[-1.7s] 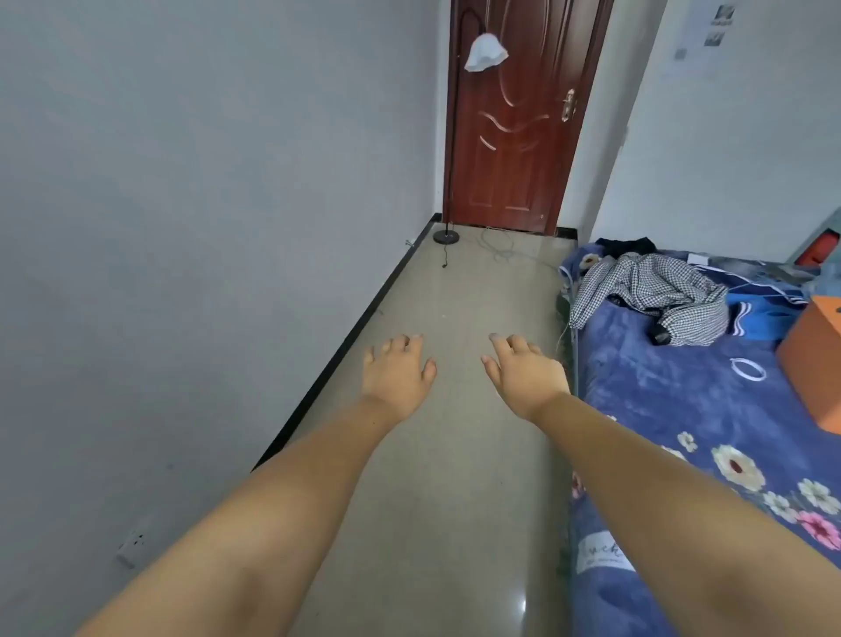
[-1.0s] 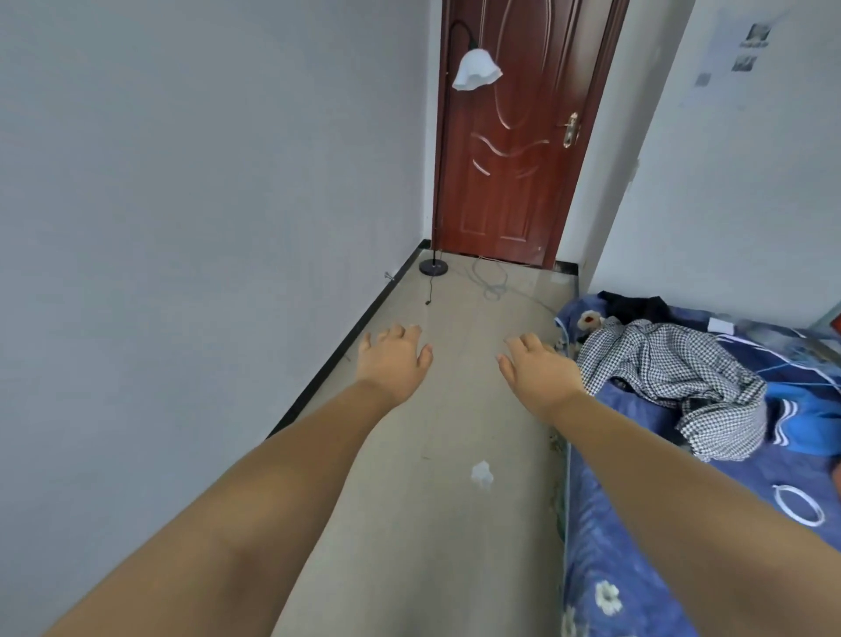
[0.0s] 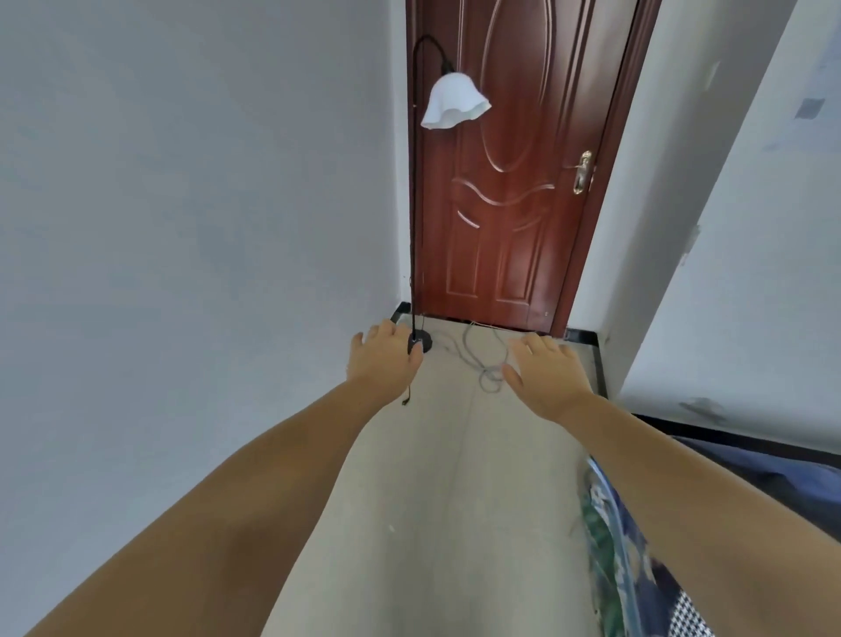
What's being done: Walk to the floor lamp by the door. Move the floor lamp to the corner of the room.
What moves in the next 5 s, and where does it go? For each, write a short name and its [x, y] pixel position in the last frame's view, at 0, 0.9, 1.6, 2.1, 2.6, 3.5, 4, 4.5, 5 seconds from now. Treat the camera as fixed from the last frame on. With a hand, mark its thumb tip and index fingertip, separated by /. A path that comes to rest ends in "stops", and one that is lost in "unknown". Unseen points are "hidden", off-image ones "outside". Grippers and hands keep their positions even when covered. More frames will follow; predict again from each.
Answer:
black floor lamp with white shade: [414, 204] [414, 204] [414, 204] [414, 204] [426, 223] [412, 229] [407, 191] [402, 187] [383, 247]
black lamp power cord: [411, 296] [411, 296] [411, 296] [411, 296] [408, 291] [421, 279] [413, 249] [387, 246] [336, 320]
left hand: [414, 343]/[403, 331] [475, 222]/[469, 226] [450, 234]/[443, 237] [424, 255]/[407, 256] [415, 248]/[417, 249] [412, 253]/[412, 251] [403, 218]/[406, 215] [392, 215]/[401, 209] [368, 279]/[383, 269]
right hand: [506, 362]/[512, 347] [520, 232]/[522, 227] [476, 239]/[475, 240] [445, 278]/[444, 277] [414, 295]/[414, 299] [404, 279]/[412, 277] [400, 252]/[408, 249] [395, 257]/[398, 256] [373, 344]/[380, 339]

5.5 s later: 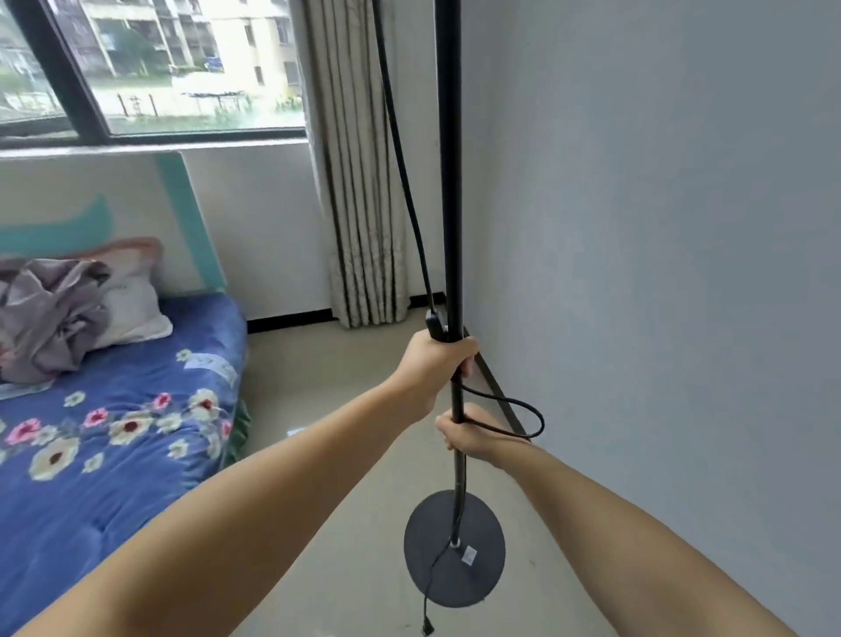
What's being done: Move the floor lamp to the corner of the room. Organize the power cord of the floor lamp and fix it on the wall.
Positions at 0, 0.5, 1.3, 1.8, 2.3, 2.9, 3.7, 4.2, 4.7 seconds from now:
black floor lamp with white shade: [453, 315] [375, 187] [398, 147] [420, 192] [429, 224] stops
black lamp power cord: [523, 406] [427, 254] [426, 196] [437, 229] [449, 253] [452, 255] [477, 260] [475, 261] [485, 271]
left hand: [469, 355]/[468, 360] [389, 218]/[386, 216] [405, 171]/[402, 167] [424, 208]/[421, 207] [434, 234]/[431, 234] [433, 233]/[434, 231] [470, 254]/[470, 257] [466, 255]/[466, 258] [470, 261]/[471, 262]
right hand: [442, 422]/[451, 437] [383, 275]/[385, 281] [400, 209]/[400, 215] [414, 235]/[410, 238] [427, 257]/[424, 263] [442, 265]/[438, 266] [475, 257]/[474, 265] [473, 258]/[471, 267] [484, 280]/[480, 280]

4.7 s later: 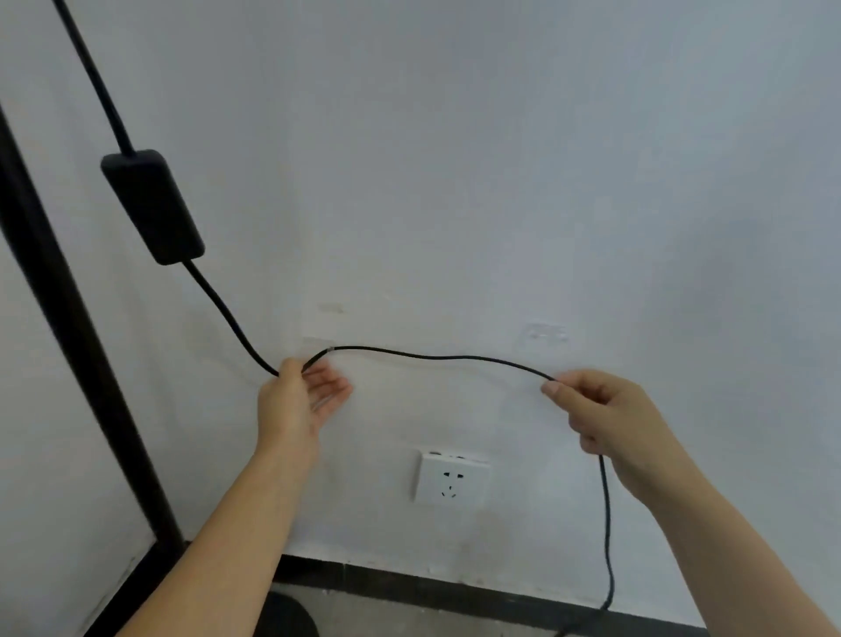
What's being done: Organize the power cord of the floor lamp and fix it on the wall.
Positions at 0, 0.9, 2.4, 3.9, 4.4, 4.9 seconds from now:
black lamp power cord: [440, 357] [491, 319] [484, 311] [484, 298] stops
left hand: [307, 365]/[328, 365] [314, 340]/[334, 357] [310, 344]/[329, 360] [317, 336]/[332, 358] [324, 326]/[334, 355] [322, 331]/[334, 354]
right hand: [543, 386]/[548, 400] [588, 373]/[575, 401] [532, 525]/[513, 540] [472, 545]/[474, 548] [467, 546]/[469, 554] [469, 558]/[470, 557]

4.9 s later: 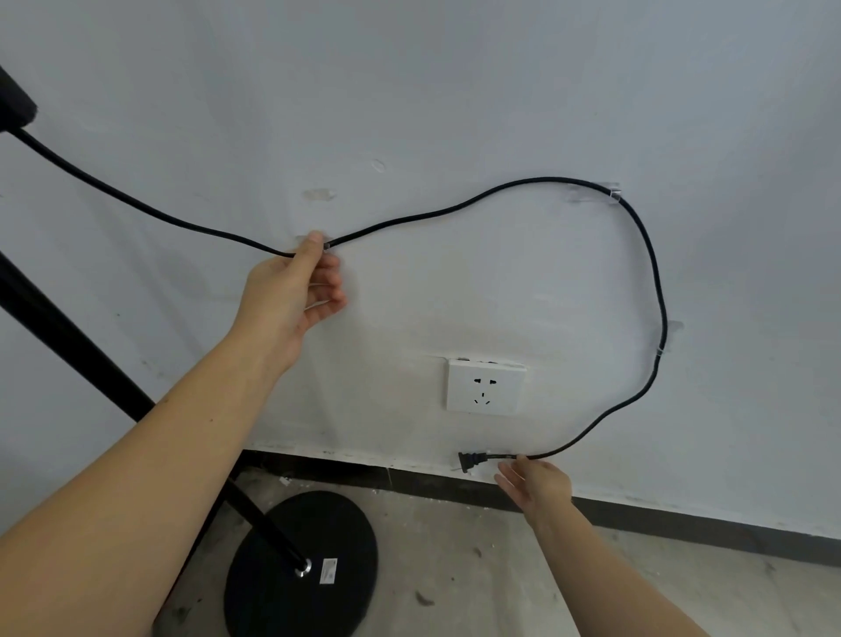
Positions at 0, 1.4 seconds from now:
left hand: [319, 228]/[335, 254] [309, 245]/[323, 271]
right hand: [511, 462]/[513, 461] [521, 444]/[519, 451]

